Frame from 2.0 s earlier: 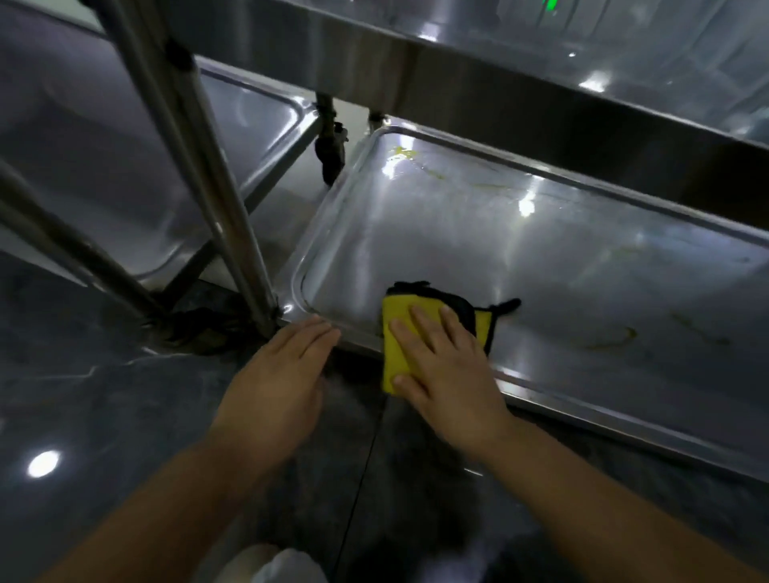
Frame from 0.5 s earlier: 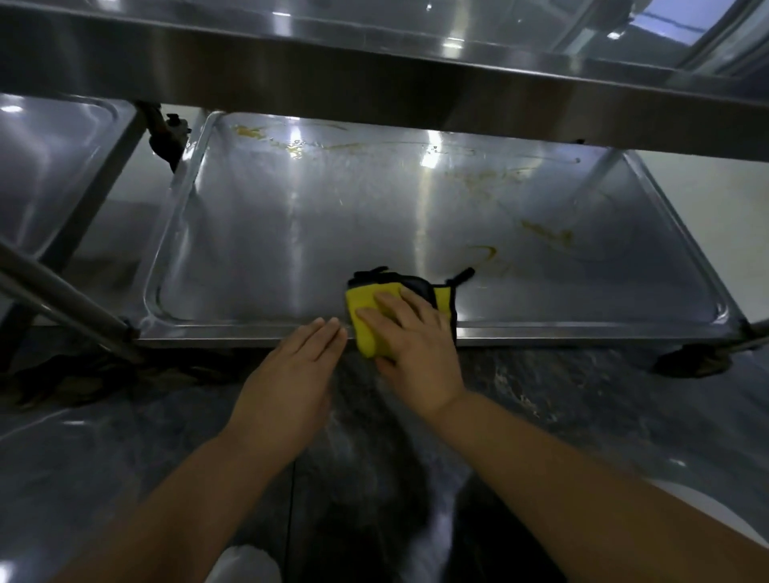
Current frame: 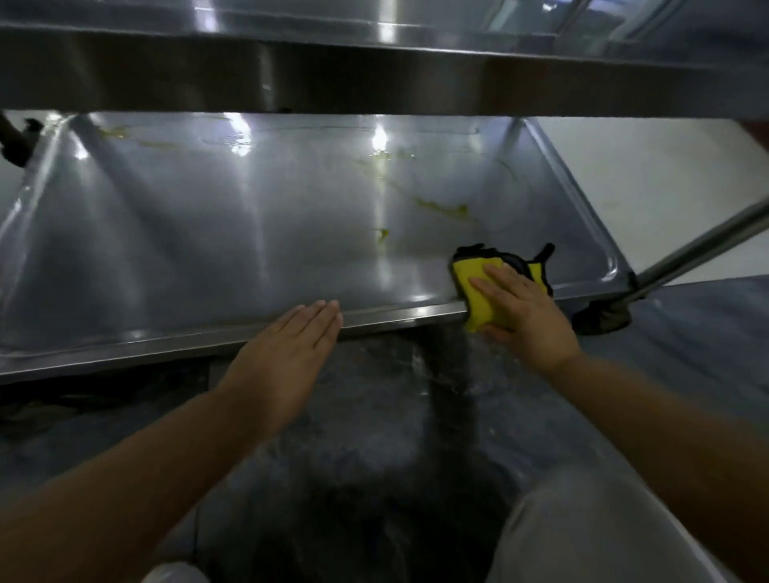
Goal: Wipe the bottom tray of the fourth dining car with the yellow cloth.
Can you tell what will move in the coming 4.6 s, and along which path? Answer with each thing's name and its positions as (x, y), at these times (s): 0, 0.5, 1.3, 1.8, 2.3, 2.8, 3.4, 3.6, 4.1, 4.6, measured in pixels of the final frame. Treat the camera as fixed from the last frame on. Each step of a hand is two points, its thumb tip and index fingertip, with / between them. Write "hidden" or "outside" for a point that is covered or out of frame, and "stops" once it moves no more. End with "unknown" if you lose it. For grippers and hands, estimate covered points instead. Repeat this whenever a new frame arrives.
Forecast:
yellow cloth with black trim: (500, 285) (592, 282) (579, 255) (426, 241) (448, 224) (536, 216) (442, 198) (540, 195) (408, 187) (328, 186)
left hand: (276, 390)/(322, 320) (321, 391)/(365, 324) (385, 318)/(374, 315) (341, 309)/(344, 295) (354, 283)/(341, 263) (356, 293)/(332, 266) (377, 284)/(341, 252) (397, 276)/(370, 242) (312, 278)/(277, 249) (308, 272)/(266, 245)
right hand: (481, 334)/(474, 281) (552, 325)/(565, 271) (544, 267)/(555, 235) (392, 267)/(390, 225) (421, 242)/(417, 210) (502, 217)/(511, 199) (423, 207)/(414, 181) (514, 218)/(514, 217) (391, 185)/(389, 180) (307, 193)/(293, 164)

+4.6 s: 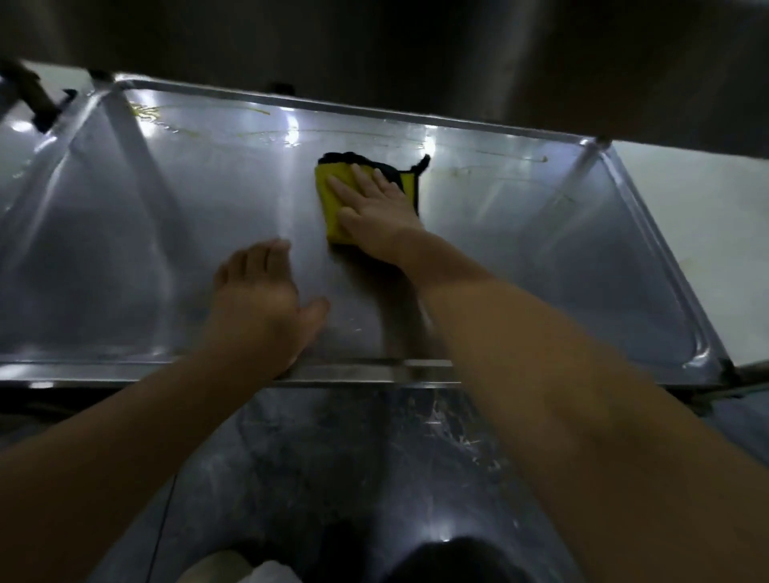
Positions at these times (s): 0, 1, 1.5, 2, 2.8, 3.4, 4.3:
yellow cloth with black trim: (365, 201) (682, 329) (623, 262) (581, 256) (488, 263) (419, 303) (314, 312)
left hand: (324, 304)/(281, 262) (533, 381)/(508, 297) (516, 376)/(507, 295) (473, 368)/(455, 304) (389, 382)/(378, 336) (322, 388)/(302, 310) (254, 374)/(224, 296)
right hand: (340, 206)/(329, 171) (646, 324)/(645, 330) (586, 260)/(603, 232) (537, 257)/(561, 222) (447, 278)/(455, 228) (387, 338)/(383, 268) (284, 357)/(267, 290)

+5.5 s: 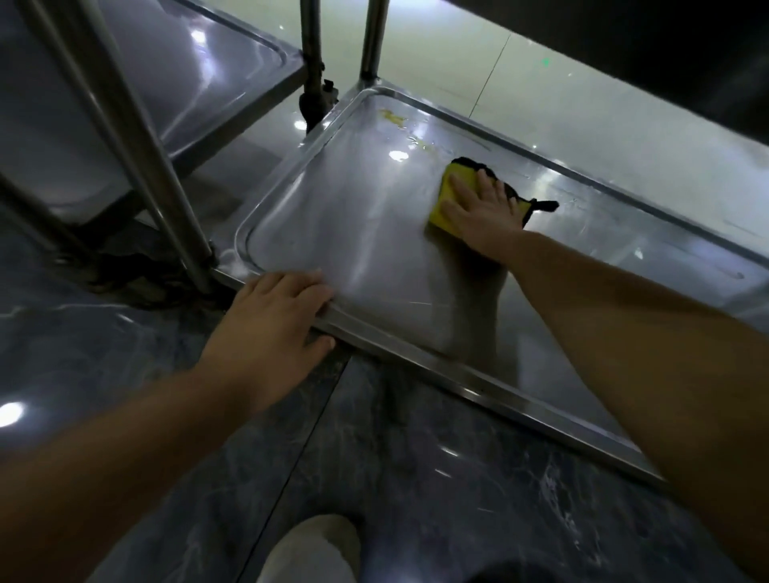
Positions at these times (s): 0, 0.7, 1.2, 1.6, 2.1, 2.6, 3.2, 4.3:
yellow cloth with black trim: (476, 202) (407, 197) (334, 251) (375, 154) (295, 216) (326, 168) (277, 269) outside
left hand: (325, 348)/(327, 297) (293, 330)/(298, 295) (248, 332)/(256, 279) (230, 334)/(250, 279) (220, 327)/(253, 279) (210, 343)/(224, 301) (185, 334)/(209, 307) (661, 485)/(649, 439)
right hand: (444, 205)/(452, 177) (375, 208)/(377, 173) (300, 287)/(289, 230) (342, 164)/(347, 133) (274, 249)/(256, 194) (282, 170)/(301, 134) (246, 317)/(249, 233) outside

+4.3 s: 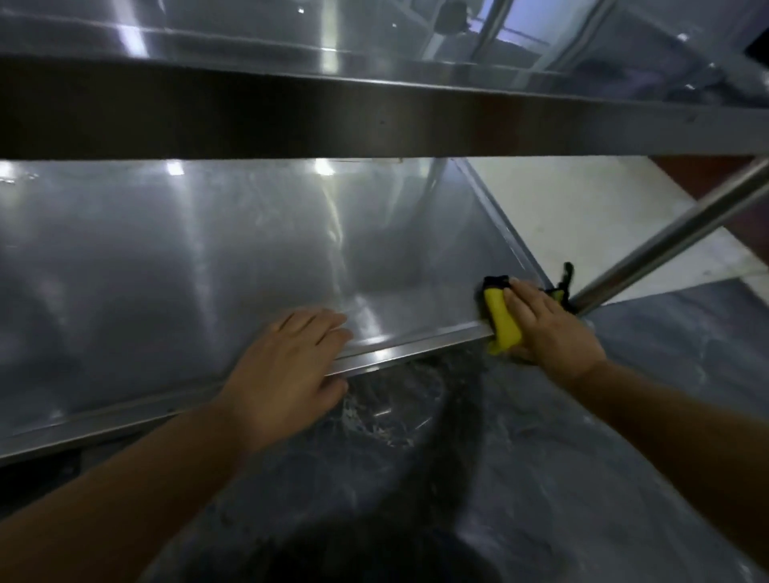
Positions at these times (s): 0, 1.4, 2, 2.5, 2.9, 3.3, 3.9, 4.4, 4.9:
yellow cloth with black trim: (519, 311) (13, 389) outside (187, 273) outside (204, 228) (481, 251) (411, 289) (496, 304)
left hand: (339, 382)/(338, 345) outside outside outside outside (63, 350)/(42, 290) (330, 383)/(326, 316) (352, 381)/(322, 329) (472, 334)/(467, 306)
right hand: (521, 365)/(513, 299) outside outside (142, 304)/(167, 263) outside (163, 250)/(173, 207) (446, 256)/(464, 230) (391, 303)/(391, 262) (498, 330)/(507, 311)

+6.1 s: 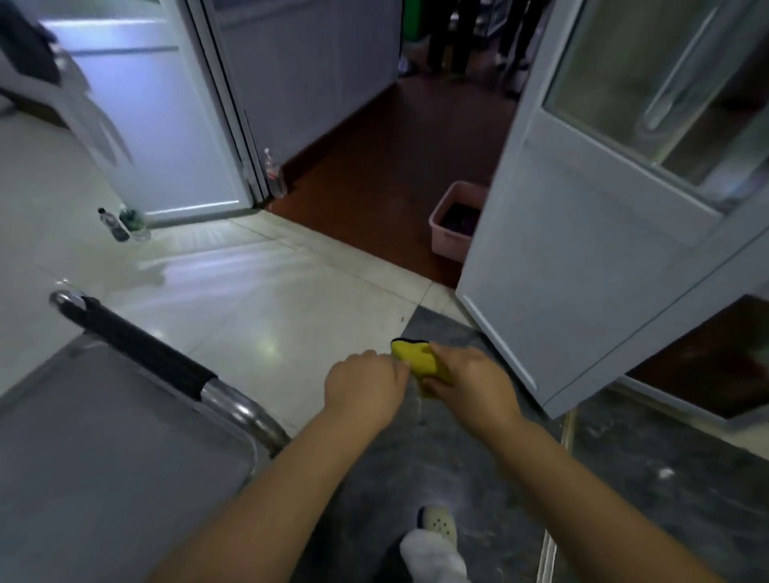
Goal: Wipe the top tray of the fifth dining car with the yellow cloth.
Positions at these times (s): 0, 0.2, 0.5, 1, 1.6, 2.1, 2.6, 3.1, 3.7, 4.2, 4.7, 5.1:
yellow cloth with black trim: (419, 362) (409, 272) (349, 206) (221, 134) (46, 128) outside outside outside outside outside outside outside
left hand: (402, 356)/(385, 375) (386, 259)/(382, 291) (335, 194)/(333, 217) (203, 137)/(196, 130) (26, 118)/(25, 113) outside outside outside outside outside outside outside
right hand: (423, 380)/(422, 354) (418, 295)/(419, 283) (358, 220)/(351, 207) (229, 152)/(215, 129) (58, 133)/(20, 106) outside outside outside outside outside outside outside

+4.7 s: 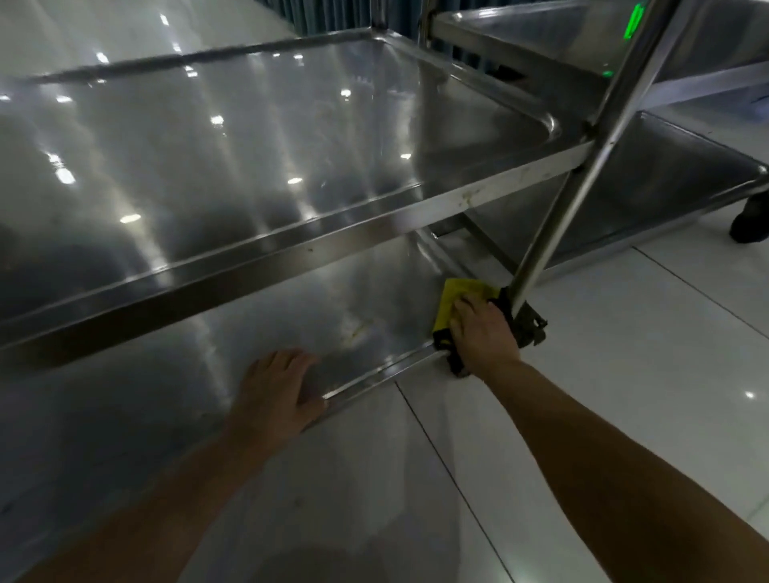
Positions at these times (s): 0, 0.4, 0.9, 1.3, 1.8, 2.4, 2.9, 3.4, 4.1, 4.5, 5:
yellow cloth with black trim: (469, 315) (327, 356) (419, 286) (376, 290) (448, 291) (414, 345) (378, 366) (161, 478) (74, 518) (292, 378) (22, 502)
left hand: (321, 408)/(302, 384) (320, 410)/(290, 350) (315, 405)/(299, 341) (317, 404)/(302, 343) (316, 406)/(303, 367) (317, 411)/(303, 369) (216, 466)/(227, 418) outside outside (29, 577)/(40, 544) outside
right hand: (458, 314)/(458, 311) (315, 378)/(306, 351) (398, 296)/(394, 267) (350, 311)/(347, 279) (419, 303)/(424, 273) (419, 389)/(401, 348) (371, 407)/(358, 369) (154, 515)/(124, 486) (67, 575)/(54, 519) (265, 407)/(282, 354) outside

